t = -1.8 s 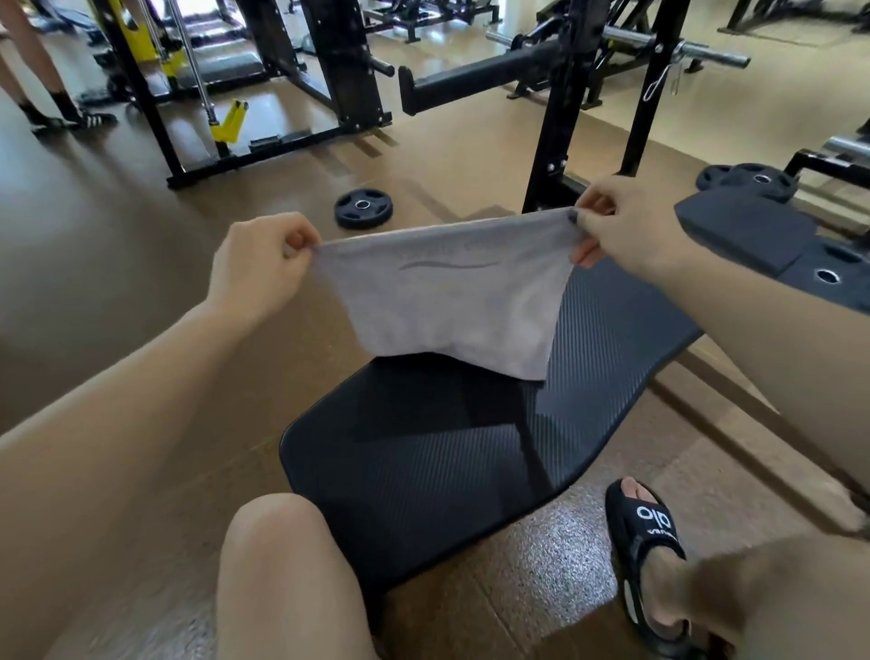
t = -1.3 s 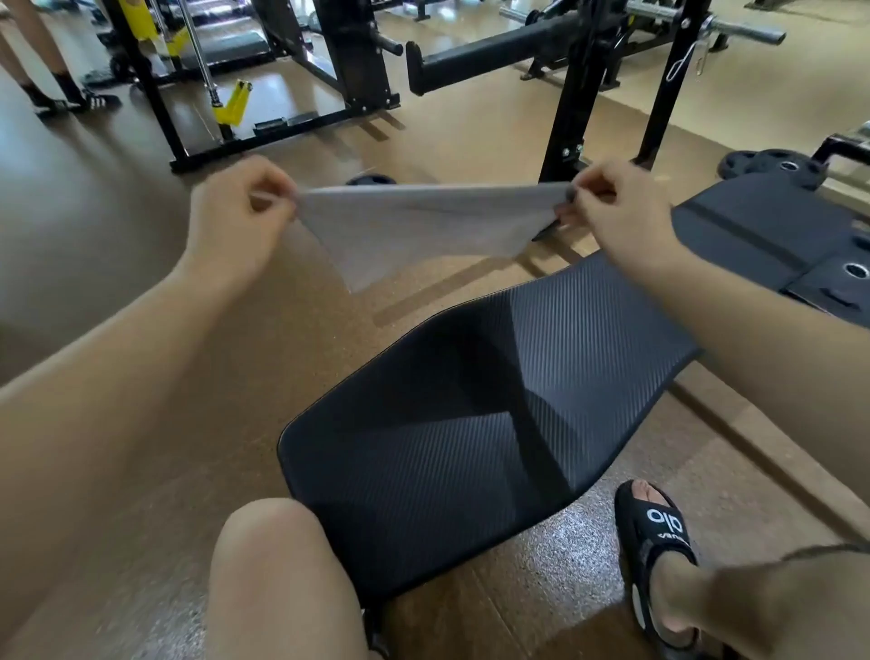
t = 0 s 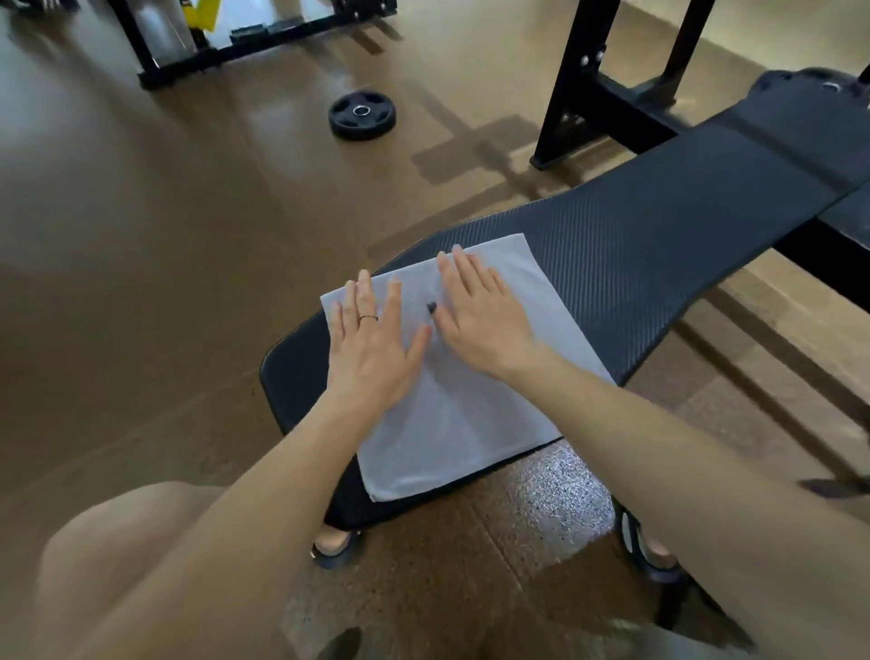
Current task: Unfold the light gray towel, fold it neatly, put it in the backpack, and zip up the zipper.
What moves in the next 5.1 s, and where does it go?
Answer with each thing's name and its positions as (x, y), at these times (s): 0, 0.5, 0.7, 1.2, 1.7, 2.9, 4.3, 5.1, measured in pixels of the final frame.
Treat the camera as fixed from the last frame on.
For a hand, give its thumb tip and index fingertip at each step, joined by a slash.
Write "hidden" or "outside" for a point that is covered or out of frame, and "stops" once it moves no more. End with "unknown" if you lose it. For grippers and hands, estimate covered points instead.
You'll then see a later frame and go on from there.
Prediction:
light gray towel: (455, 370) (463, 368) (455, 365) (464, 352) (452, 356) (476, 352) (489, 352) (474, 351)
left hand: (424, 327)/(391, 282) (418, 339)/(385, 297) (419, 338)/(387, 297) (330, 309)/(327, 285) (303, 287)/(310, 277) (461, 243)/(471, 248) (475, 240)/(471, 245) (461, 295)/(459, 259)
right hand: (439, 302)/(448, 255) (510, 255)/(527, 225) (496, 283)/(514, 247) (374, 524)/(372, 459) (389, 487)/(385, 490) (573, 399)/(571, 417) (584, 388)/(588, 399) (490, 348)/(511, 314)

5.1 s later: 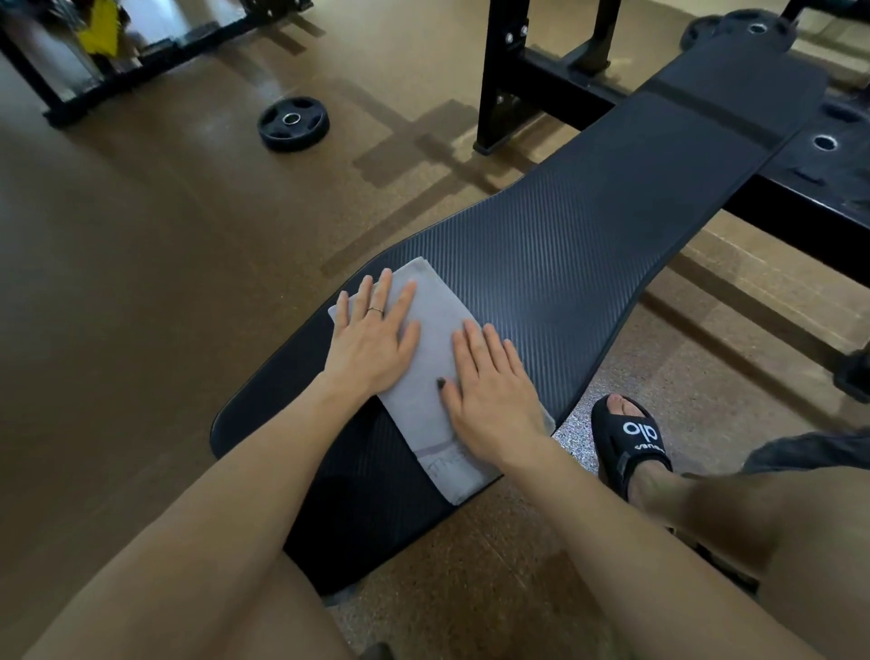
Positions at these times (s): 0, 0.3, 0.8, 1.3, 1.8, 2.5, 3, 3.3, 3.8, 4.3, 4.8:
light gray towel: (432, 378) (430, 374) (420, 381) (433, 375) (431, 378) (424, 399) (417, 375) (417, 372) (416, 373) (406, 352) (402, 347)
left hand: (410, 322)/(403, 282) (408, 315)/(393, 272) (408, 340)/(385, 300) (493, 491)/(454, 426) (449, 490)/(453, 479) (433, 512)/(420, 490) (389, 418)/(389, 427) (393, 415)/(383, 413) (410, 430)/(399, 418) (370, 394)/(370, 403) (365, 370)/(351, 369)
right hand: (446, 376)/(464, 333) (437, 374)/(461, 327) (429, 360)/(442, 310) (518, 477)/(493, 409) (548, 453)/(499, 416) (512, 432)/(498, 435) (486, 379)/(491, 388) (486, 376)/(504, 385) (494, 444)/(465, 410) (465, 346)/(459, 338) (445, 319)/(456, 325)

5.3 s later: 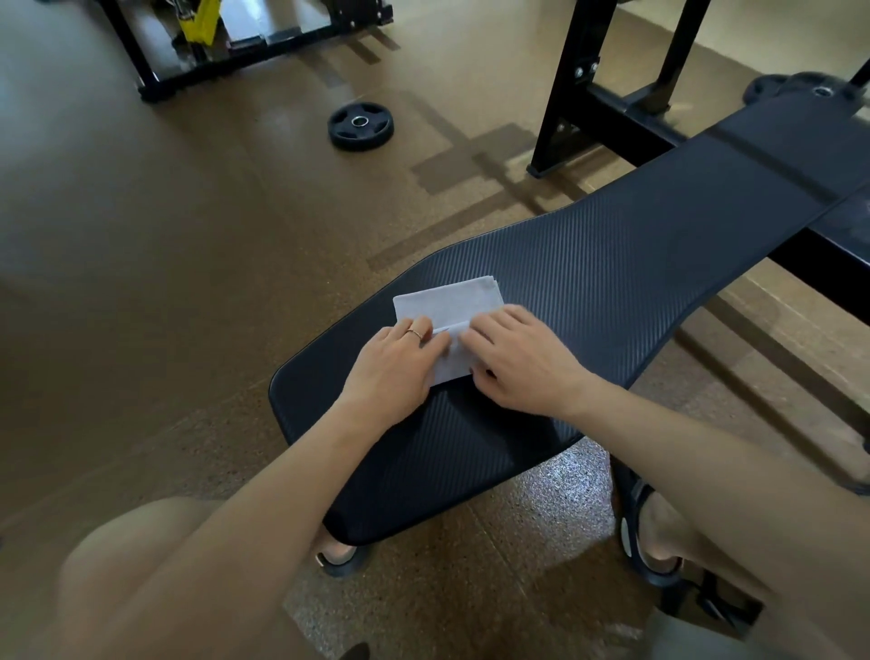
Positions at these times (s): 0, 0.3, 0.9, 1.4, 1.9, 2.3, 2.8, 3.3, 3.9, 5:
light gray towel: (453, 329) (448, 325) (449, 318) (475, 433) (803, 525) hidden outside outside outside hidden
left hand: (431, 364)/(436, 343) (433, 373)/(425, 347) (413, 312)/(409, 308) (447, 413)/(425, 412) (641, 450)/(639, 434) outside outside outside outside outside
right hand: (478, 360)/(475, 344) (499, 351)/(485, 331) (480, 307)/(473, 300) (503, 385)/(488, 369) (649, 395)/(635, 398) outside outside outside outside outside

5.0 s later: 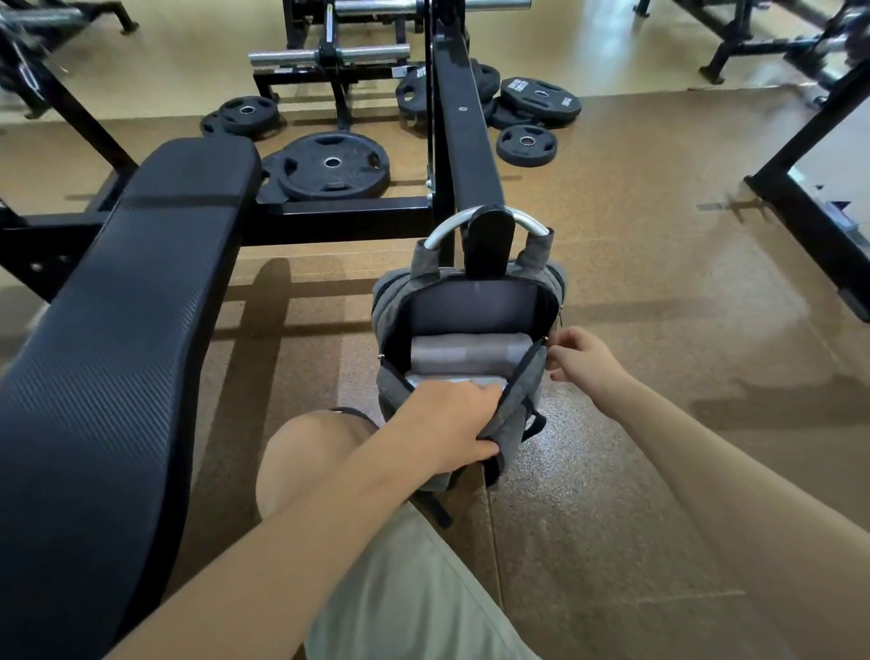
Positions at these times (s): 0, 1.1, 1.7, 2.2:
left hand: (503, 440)/(480, 407) (559, 322)/(537, 301) (519, 318)/(525, 319) (396, 266)/(390, 281)
right hand: (550, 355)/(547, 352) (560, 327)/(568, 343) (538, 334)/(543, 334) (573, 327)/(571, 329)

